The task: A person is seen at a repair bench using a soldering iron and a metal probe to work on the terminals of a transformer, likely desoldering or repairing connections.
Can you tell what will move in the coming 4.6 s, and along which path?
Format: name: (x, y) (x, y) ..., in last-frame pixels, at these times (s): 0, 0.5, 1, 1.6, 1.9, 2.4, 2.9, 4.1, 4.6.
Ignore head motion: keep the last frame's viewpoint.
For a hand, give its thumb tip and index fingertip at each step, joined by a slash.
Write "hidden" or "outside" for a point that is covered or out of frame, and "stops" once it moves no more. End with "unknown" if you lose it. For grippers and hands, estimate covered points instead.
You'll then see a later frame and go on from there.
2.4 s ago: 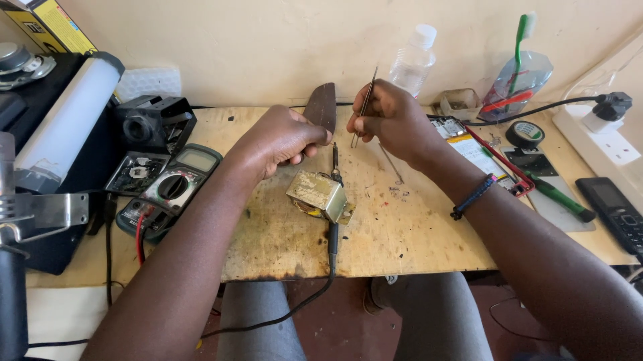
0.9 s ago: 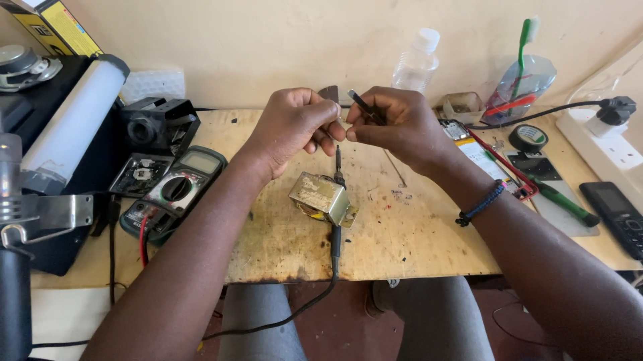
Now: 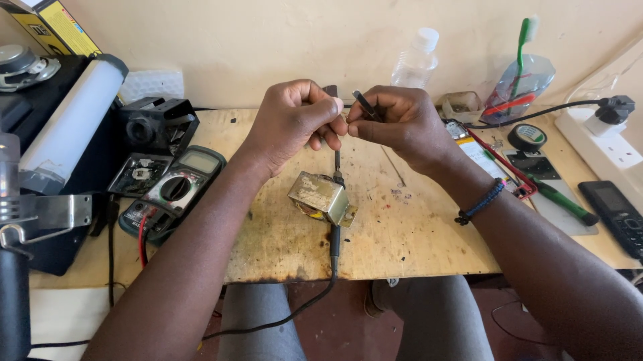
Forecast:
left hand: (334, 110)/(337, 116) (335, 111)/(337, 115) (343, 113)/(342, 119) (342, 117)/(342, 123) (343, 116)/(341, 121) (342, 116)/(342, 121) (331, 114)/(335, 121) (271, 140)/(280, 143) (260, 149)/(262, 149)
right hand: (345, 134)/(348, 122) (346, 131)/(347, 123) (352, 121)/(352, 123) (356, 127)/(349, 128) (356, 128)/(349, 128) (353, 126)/(347, 124) (358, 119)/(350, 122) (362, 98)/(354, 111) (369, 82)/(357, 101)

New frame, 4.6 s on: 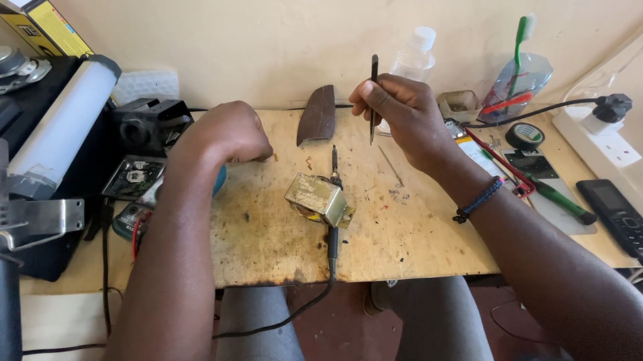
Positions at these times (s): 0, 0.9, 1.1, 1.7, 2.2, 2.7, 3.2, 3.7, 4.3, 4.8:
metal tweezers: (373, 100) (374, 101) (372, 104) (368, 108) stops
short thin orange wire: (270, 156) (289, 137) (316, 124) (346, 126) (348, 126) (344, 127) (343, 118) (343, 118) (346, 117) (345, 122)
left hand: (256, 150)/(258, 150) (286, 148)/(274, 149) (312, 123)/(313, 130) (341, 134)/(341, 122) (343, 131)/(342, 124) (338, 129)/(336, 128) (338, 116)/(338, 120) (337, 112)/(339, 115) (340, 113)/(344, 113) (340, 115)/(344, 114)
right hand: (365, 82)/(352, 101) (364, 83)/(350, 103) (362, 88)/(350, 106) (349, 121)/(345, 115) (350, 124)/(346, 113) (350, 122)/(346, 111) (346, 126)/(345, 115) (347, 123)/(346, 113) stops

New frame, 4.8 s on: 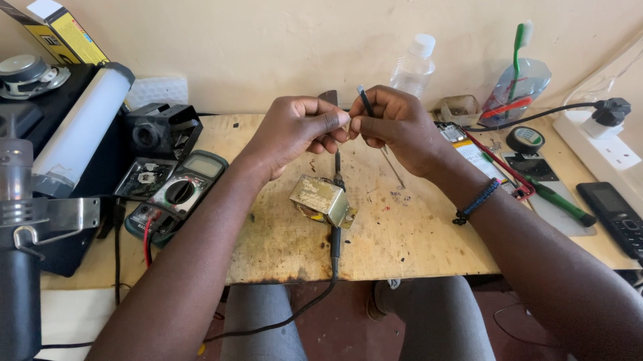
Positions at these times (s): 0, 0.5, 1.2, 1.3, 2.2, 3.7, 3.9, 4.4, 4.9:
metal tweezers: (373, 116) (369, 115) (371, 114) (372, 115) (373, 113) (365, 124) (363, 128) (361, 125) (367, 111)
short thin orange wire: (348, 125) (345, 126) (345, 120) (345, 122) (350, 131) (338, 138) (336, 141) (333, 145) (326, 156)
left hand: (343, 119)/(347, 118) (342, 116)/(345, 118) (339, 101)/(345, 115) (340, 105)/(347, 115) (348, 127)/(352, 116) (332, 141)/(331, 136) (330, 139)/(330, 130) (326, 149)/(329, 136) (321, 157)/(323, 143)
right hand: (353, 123)/(351, 113) (351, 135)/(350, 114) (351, 137)/(353, 115) (349, 135)/(352, 114) (347, 135)/(355, 117) (344, 138)/(345, 128) (343, 143)/(342, 134) (344, 139)/(343, 130) (365, 91)/(346, 107)

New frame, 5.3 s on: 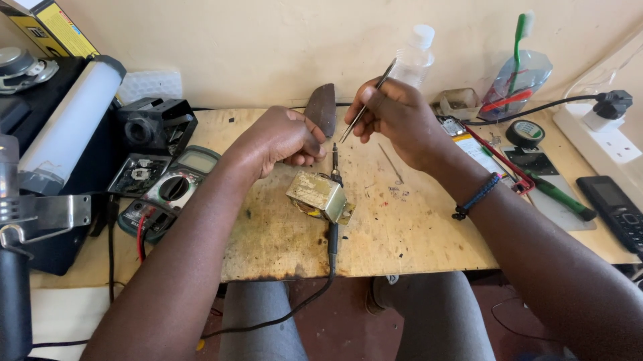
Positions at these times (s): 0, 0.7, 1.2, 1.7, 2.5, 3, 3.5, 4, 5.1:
metal tweezers: (368, 101) (361, 106) (362, 105) (471, 31) (483, 64) (477, 72) stops
right hand: (363, 90)/(351, 103) (346, 112)/(347, 110) (348, 111)/(348, 107) (461, 15)/(460, 29) (477, 69)/(474, 68) (465, 72)/(464, 77) (473, 72)/(465, 72) (479, 68)/(475, 70) (470, 65)/(472, 71)

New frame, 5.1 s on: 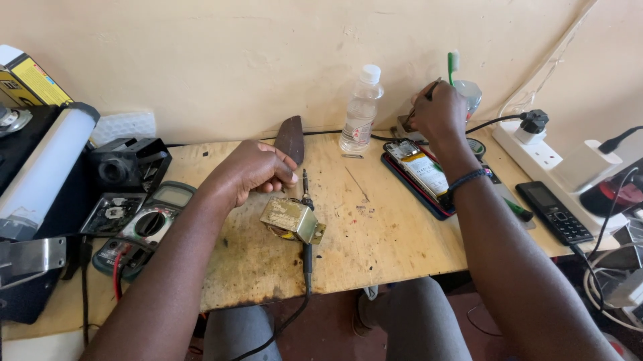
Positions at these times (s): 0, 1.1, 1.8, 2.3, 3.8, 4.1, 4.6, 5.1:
metal tweezers: (424, 100) (426, 99) (408, 94) (329, 152) (328, 150) (335, 167) stops
right hand: (415, 96)/(418, 101) (419, 95)/(418, 99) (403, 86)/(406, 83) (334, 150)/(328, 140) (337, 150)/(322, 150) (329, 167)/(318, 165) (323, 167)/(316, 170) (322, 167)/(314, 171)

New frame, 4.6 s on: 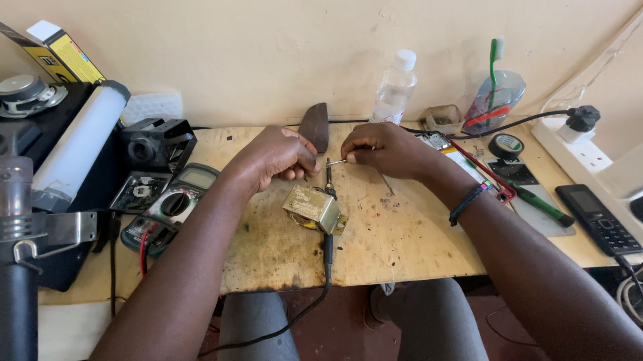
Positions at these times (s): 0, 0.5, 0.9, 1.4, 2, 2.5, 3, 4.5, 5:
metal tweezers: (359, 156) (358, 156) (358, 155) (358, 153) (360, 151) (360, 150) (360, 149) (370, 152) (374, 152)
short thin orange wire: (320, 166) (321, 167) (321, 166) (321, 166) (321, 166) (321, 166) (321, 167) (304, 169) (305, 170)
left hand: (317, 171)/(315, 157) (318, 172)/(314, 157) (318, 171)/(314, 157) (318, 171)/(314, 157) (319, 170)/(314, 157) (318, 172)/(314, 157) (317, 172)/(315, 157) (308, 162)/(303, 150) (308, 164)/(303, 150)
right hand: (348, 157)/(341, 159) (348, 156)/(339, 159) (347, 155)/(341, 160) (348, 154)/(342, 156) (350, 157)/(345, 156) (349, 156)/(346, 155) (351, 156)/(347, 155) (368, 146)/(347, 148) (374, 146)/(348, 156)

